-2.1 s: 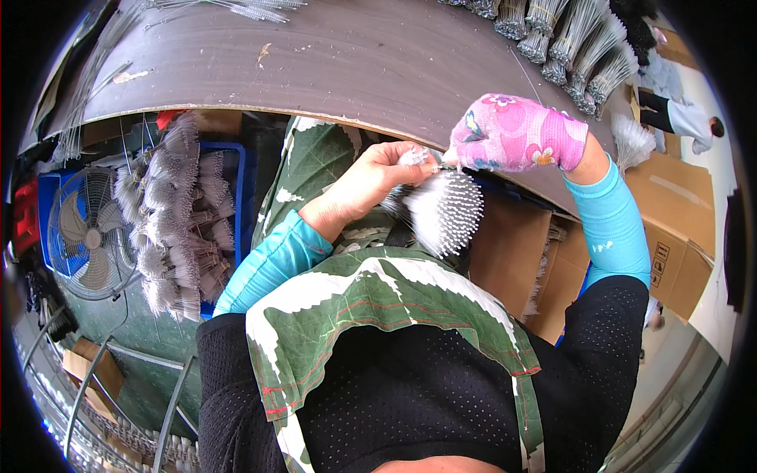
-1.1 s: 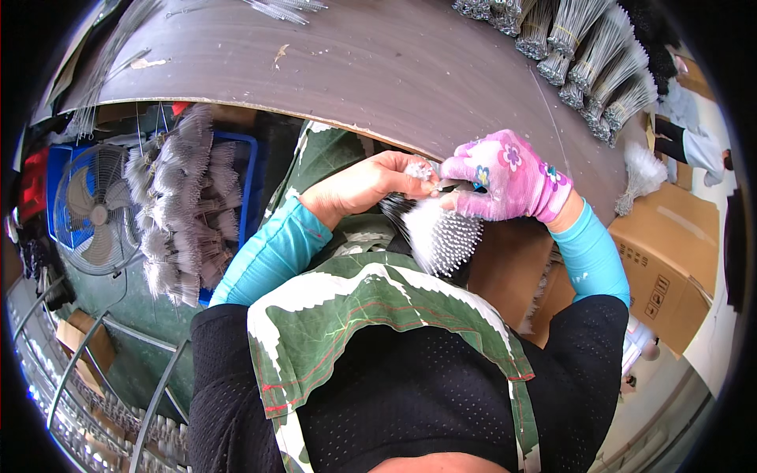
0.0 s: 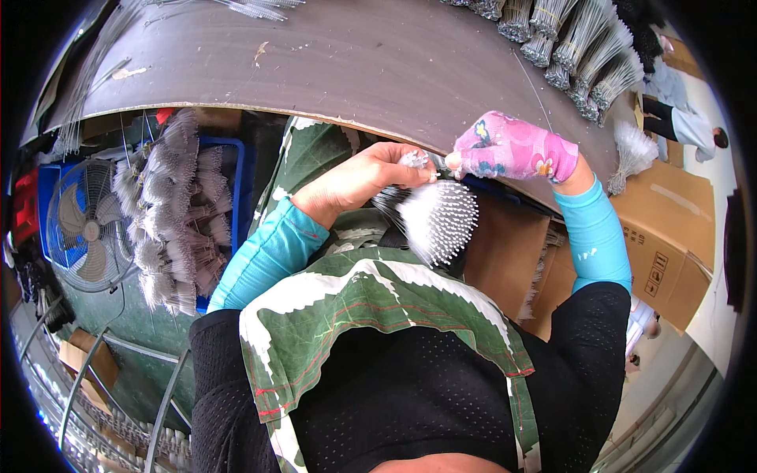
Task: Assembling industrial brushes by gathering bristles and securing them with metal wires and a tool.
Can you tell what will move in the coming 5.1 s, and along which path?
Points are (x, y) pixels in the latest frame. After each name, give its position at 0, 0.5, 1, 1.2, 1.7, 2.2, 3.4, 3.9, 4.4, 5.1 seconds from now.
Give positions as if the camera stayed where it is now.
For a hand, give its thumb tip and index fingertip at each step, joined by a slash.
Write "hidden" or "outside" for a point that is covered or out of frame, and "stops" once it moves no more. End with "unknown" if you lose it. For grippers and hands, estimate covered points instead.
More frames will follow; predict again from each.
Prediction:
small blue-handled snips: (444, 169) (446, 176) (444, 167) (443, 166) (439, 159) (434, 163) (453, 173) (445, 177) (455, 179) (469, 183)
left hand: (428, 178)/(434, 178) (427, 182)/(437, 178) (427, 175)/(433, 172) (426, 173)/(432, 171) (421, 161)/(424, 159) (416, 165)/(420, 160) (429, 182)/(431, 174) (425, 177)/(428, 177) (429, 181)/(431, 183) (434, 185)/(436, 187)
right hand: (454, 165)/(466, 174) (462, 168)/(463, 171) (452, 162)/(465, 176) (449, 163)/(462, 179) (440, 148)/(455, 171) (442, 155)/(441, 168) (463, 180)/(453, 168) (455, 187)/(450, 171) (451, 192)/(449, 174) (488, 164)/(469, 184)

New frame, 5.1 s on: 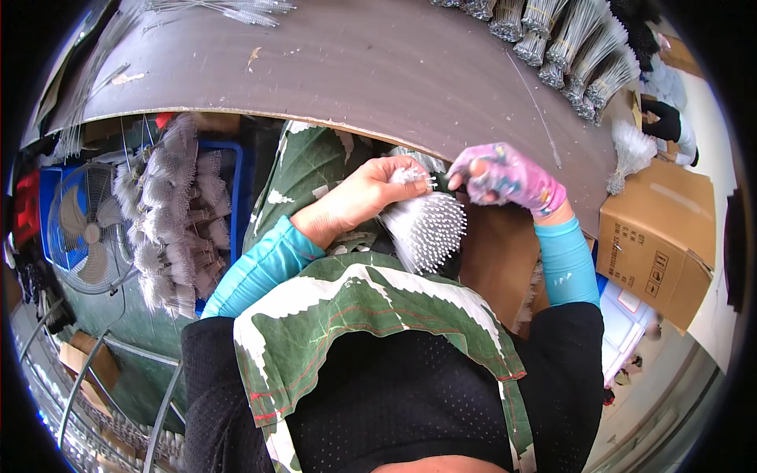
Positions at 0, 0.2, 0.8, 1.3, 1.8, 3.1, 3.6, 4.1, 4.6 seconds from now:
bundle of white-bristled wire brushes: (425, 226) (426, 224) (426, 225) (424, 226) (424, 225) (424, 228) (418, 211) (417, 197) (416, 192)
small blue-handled snips: (461, 183) (442, 184) (443, 182) (443, 185) (440, 184) (450, 181) (428, 152) (441, 133) (418, 121)
left hand: (427, 186)/(429, 189) (429, 182)/(438, 182) (426, 182)/(435, 176) (426, 182)/(433, 180) (424, 182)/(428, 179) (421, 190)/(426, 181) (378, 235)/(389, 156) (399, 212)/(400, 142) (407, 227)/(408, 155)
right hand: (479, 164)/(462, 184) (457, 179)/(453, 192) (451, 173)/(455, 195) (449, 172)/(454, 198) (448, 175)/(444, 191) (454, 198)/(439, 182) (423, 158)/(414, 147) (436, 134)/(428, 118) (398, 136)/(393, 128)

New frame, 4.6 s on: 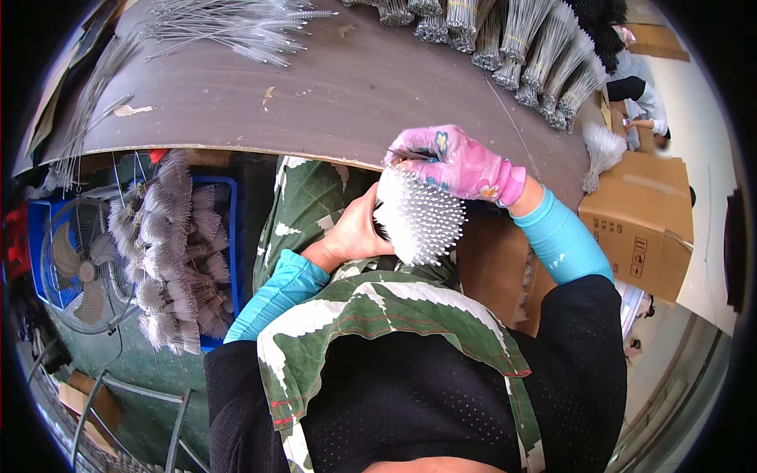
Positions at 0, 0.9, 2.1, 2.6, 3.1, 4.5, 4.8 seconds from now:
bundle of white-bristled wire brushes: (419, 216) (365, 189) (370, 188) (349, 167) (365, 177) (397, 234) (391, 201)
small blue-handled snips: (419, 155) (480, 86) (532, 153) (469, 303) hidden (337, 184) (379, 195)
single thin wire brush: (517, 128) (517, 128) (527, 147) (460, 252) hidden hidden hidden
single thin wire brush: hidden (441, 83) (501, 115) (457, 243) hidden hidden hidden
left hand: (411, 248)/(405, 182) (380, 234)/(376, 193) (381, 233)/(379, 195) (378, 216)/(366, 191) (388, 225)/(373, 190) (407, 244)/(403, 193) (403, 232)/(393, 191)
right hand: (403, 170)/(397, 162) (488, 26)/(483, 25) (526, 150)/(534, 142) (464, 299)/(463, 289) (461, 173)/(456, 172) (342, 194)/(333, 170) (391, 139)/(375, 111)

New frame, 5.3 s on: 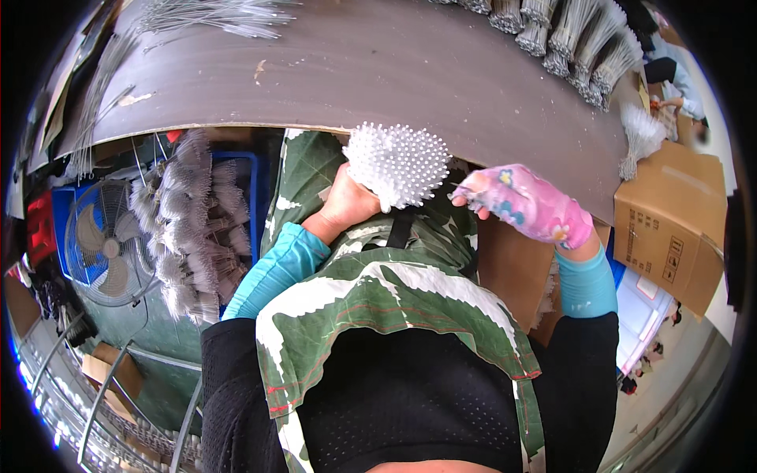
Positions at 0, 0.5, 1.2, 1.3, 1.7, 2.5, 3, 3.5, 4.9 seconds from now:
bundle of white-bristled wire brushes: (397, 166) (398, 170) (413, 171) (412, 171) (411, 168) (421, 145) (425, 148) (419, 166) (419, 166)
small blue-handled snips: (461, 194) (444, 199) (453, 213) (454, 215) (449, 215) (487, 200) (678, 238) (488, 128) (512, 216)
single thin wire brush: hidden hidden hidden hidden hidden hidden (639, 151) (394, 142) (94, 101)
left hand: (403, 193)/(402, 165) (399, 191)/(403, 171) (408, 190)/(398, 154) (407, 189)/(396, 154) (412, 187)/(401, 155) (439, 193)/(421, 152) (434, 212)/(404, 137) (338, 187)/(346, 146) (93, 100)/(91, 99)
right hand: (473, 182)/(464, 198) (446, 191)/(460, 206) (460, 209)/(465, 223) (461, 212)/(464, 228) (445, 225)/(446, 214) (461, 195)/(468, 172) (713, 215)/(703, 193) (440, 124)/(440, 109) (512, 188)/(501, 188)

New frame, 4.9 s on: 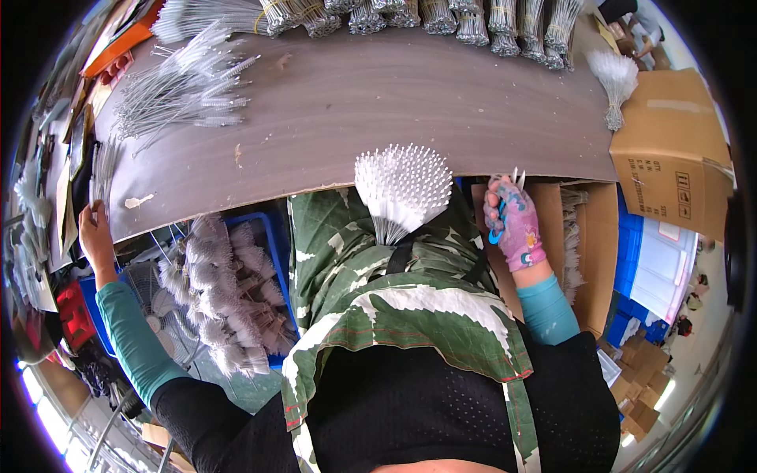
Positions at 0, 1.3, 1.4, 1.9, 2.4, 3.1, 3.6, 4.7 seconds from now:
bundle of white-bristled wire brushes: (402, 190) (393, 187) (392, 188) (383, 193) (379, 196) (391, 192) (393, 192) (384, 199)
small blue-handled snips: (506, 207) (446, 170) (444, 168) (442, 186) (443, 196) (441, 172) (441, 155) (437, 156)
single thin wire brush: (99, 203) (111, 218) stops
left hand: (99, 205)/(97, 204) (430, 235)/(380, 189) (422, 230)/(377, 189) (392, 222)/(382, 201) (376, 213)/(372, 201) (389, 219)/(370, 198) (381, 238)/(357, 203) (133, 124)/(128, 109)
right hand: (499, 180)/(488, 184) (432, 174)/(422, 160) (429, 176)/(417, 162) (436, 192)/(410, 171) (436, 208)/(415, 182) (426, 174)/(413, 160) (424, 153)/(413, 157) (420, 155)/(410, 161)

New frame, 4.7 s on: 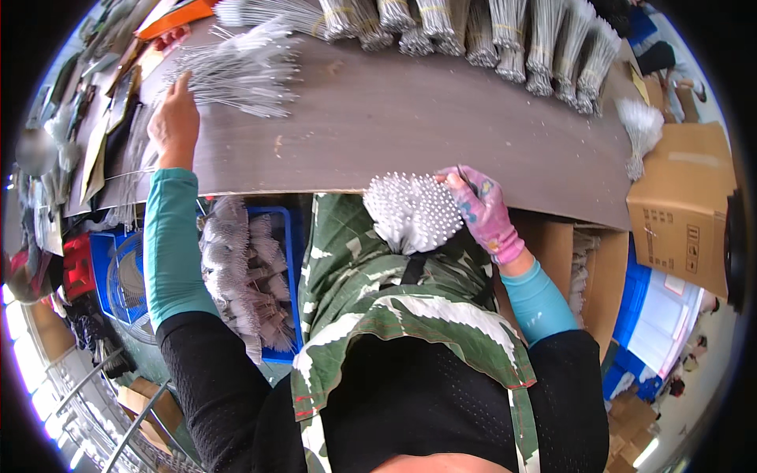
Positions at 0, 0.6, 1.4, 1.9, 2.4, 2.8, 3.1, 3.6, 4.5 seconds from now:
bundle of white-bristled wire brushes: (412, 212) (407, 212) (429, 222) (431, 218) (429, 218) (429, 218) (428, 218) (431, 217) (434, 229)
small blue-handled snips: (466, 181) (465, 201) (475, 214) hidden hidden hidden hidden hidden hidden
left hand: (192, 89)/(189, 74) (438, 255)/(418, 215) (421, 231)/(421, 219) (420, 231)/(418, 215) (422, 231)/(417, 211) (428, 227)/(421, 214) (428, 229)/(420, 200) (431, 227)/(422, 205) (439, 251)/(437, 216)
right hand: (451, 177)/(441, 181) (447, 187)/(437, 186) (470, 212)/(471, 214) (437, 213)/(454, 201) (434, 221)/(452, 207) (425, 231)/(438, 214) (421, 234)/(431, 217) (420, 231)/(422, 216) (420, 229)/(421, 196)

